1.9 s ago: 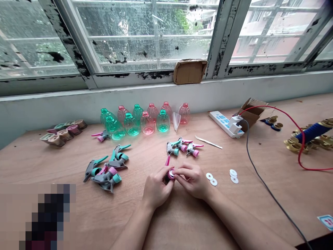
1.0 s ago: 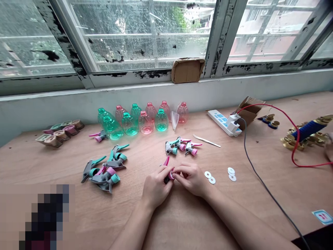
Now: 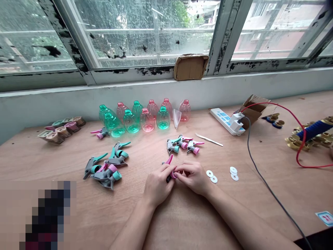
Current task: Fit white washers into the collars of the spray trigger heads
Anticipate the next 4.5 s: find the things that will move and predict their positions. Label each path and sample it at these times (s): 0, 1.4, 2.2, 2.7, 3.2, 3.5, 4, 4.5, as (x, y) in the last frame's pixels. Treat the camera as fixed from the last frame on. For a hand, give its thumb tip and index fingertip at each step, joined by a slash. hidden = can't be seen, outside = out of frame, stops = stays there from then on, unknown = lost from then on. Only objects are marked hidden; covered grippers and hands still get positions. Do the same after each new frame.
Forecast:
grey spray trigger head with pink collar: (171, 174) (165, 149) stops
grey spray trigger head with teal collar: (118, 160) (125, 162) (126, 154) (174, 177) (176, 180) (178, 181) (175, 179) (174, 178)
white washer: (210, 174) (210, 174) (210, 174) (209, 174) (208, 175) (207, 173) (181, 175) (179, 173)
left hand: (173, 177)/(180, 167) (129, 152)/(123, 152) (129, 155)/(129, 147) (173, 183)/(182, 173) (176, 187)/(184, 174) (177, 187)/(185, 177) (177, 183)/(183, 174) (177, 181)/(182, 172)
right hand: (176, 173)/(174, 174) (177, 176)/(175, 176) (176, 177)/(175, 176) (201, 175)/(199, 167) (212, 177)/(207, 174) (212, 172)/(210, 171) (179, 175)/(182, 174) (179, 173)/(180, 174)

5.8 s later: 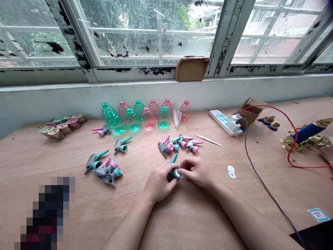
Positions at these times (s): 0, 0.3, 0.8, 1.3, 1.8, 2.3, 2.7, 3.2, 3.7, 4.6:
grey spray trigger head with teal collar: (174, 173) (174, 173) (174, 173) (173, 173) (173, 171) (174, 172) (174, 172) (155, 152) (159, 152) (158, 150)
white washer: (178, 172) (178, 172) (177, 173) (177, 173) (177, 172) (170, 164) (165, 159) (159, 152) hidden hidden
left hand: (176, 177)/(181, 169) (174, 178)/(180, 168) (176, 177)/(180, 170) (176, 176)/(181, 170) (177, 176)/(181, 170) (176, 176)/(181, 169) (175, 177)/(182, 170) (160, 155)/(160, 147) (157, 157)/(158, 146) (153, 157)/(156, 147)
right hand: (178, 170)/(181, 171) (177, 172)/(181, 171) (178, 172)/(179, 173) (178, 173)/(176, 173) (178, 173)/(176, 173) (179, 172)/(177, 174) (178, 173)/(177, 174) (180, 172)/(182, 175) (181, 169)/(183, 172) (217, 180)/(210, 176)

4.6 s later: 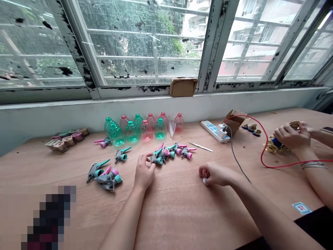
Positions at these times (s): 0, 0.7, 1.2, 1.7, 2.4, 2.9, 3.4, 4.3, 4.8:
grey spray trigger head with teal collar: (121, 156) (123, 155) (139, 151) (172, 180) stops
white washer: (204, 180) (191, 171) (181, 164) (177, 172) (174, 179) stops
left hand: (152, 165)/(154, 156) (124, 160)/(130, 152) (145, 154)/(143, 145) (172, 185)/(177, 173) (174, 185)/(180, 176) (174, 184)/(179, 177) (177, 185)/(182, 177) (175, 185)/(179, 179) (173, 184)/(177, 178)
right hand: (210, 184)/(203, 181) (177, 170)/(175, 168) (179, 165)/(179, 167) (176, 174)/(177, 173) (172, 180)/(179, 179) (175, 180)/(178, 180) (179, 182)/(175, 183) (177, 180)/(173, 183) (177, 179)/(176, 185)

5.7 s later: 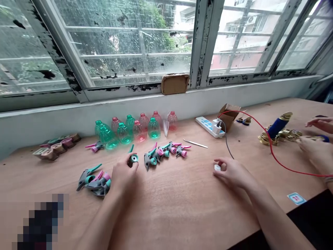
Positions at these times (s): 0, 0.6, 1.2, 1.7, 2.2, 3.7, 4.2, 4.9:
grey spray trigger head with teal collar: (133, 160) (138, 167) stops
grey spray trigger head with pink collar: (100, 181) (100, 181) (106, 180) (162, 177) (166, 183) (164, 183) (163, 183) (131, 161)
white washer: (217, 167) (219, 164) (182, 172) (174, 169) (168, 181) (166, 183) (153, 173) (134, 159)
white washer: (218, 171) (219, 166) (182, 173) hidden hidden (180, 165) stops
left hand: (136, 162)/(137, 155) (133, 166)/(133, 163) (111, 179)/(113, 172) (164, 180)/(166, 169) (170, 187)/(173, 180) (168, 186)/(169, 183) (167, 186)/(169, 182) (138, 162)/(139, 155)
right hand: (216, 171)/(214, 162) (217, 167)/(217, 167) (186, 174)/(183, 172) (175, 173)/(177, 167) (168, 182)/(172, 179) (170, 182)/(167, 183) (169, 182)/(169, 186) (182, 169)/(180, 165)

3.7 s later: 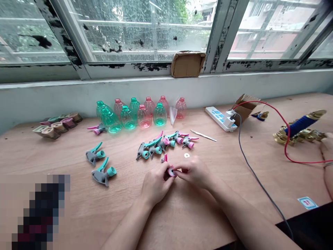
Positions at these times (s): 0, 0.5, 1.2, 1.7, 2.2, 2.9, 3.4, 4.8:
grey spray trigger head with pink collar: (170, 172) (168, 172) (135, 146) (138, 149) (132, 151) stops
grey spray trigger head with teal collar: (95, 156) (95, 156) (95, 156) (95, 156) (96, 154) (175, 170) (175, 171) (171, 171)
white washer: (172, 172) (158, 160) (138, 145) hidden hidden hidden hidden hidden
white washer: (187, 156) (187, 156) (187, 156) (187, 156) (186, 157) (186, 157) (179, 166) (173, 171)
left hand: (172, 174)/(174, 172) (171, 174)/(174, 171) (142, 148)/(144, 140) (139, 150)/(146, 141) (99, 157)/(102, 154) (173, 174)/(179, 167) (172, 177)/(180, 168) (171, 175)/(177, 167)
right hand: (175, 170)/(171, 171) (174, 171)/(174, 175) (187, 159)/(186, 155) (187, 157)/(187, 156) (188, 158)/(187, 156) (185, 157)/(183, 159) (181, 166)/(178, 161) (176, 171)/(174, 172)

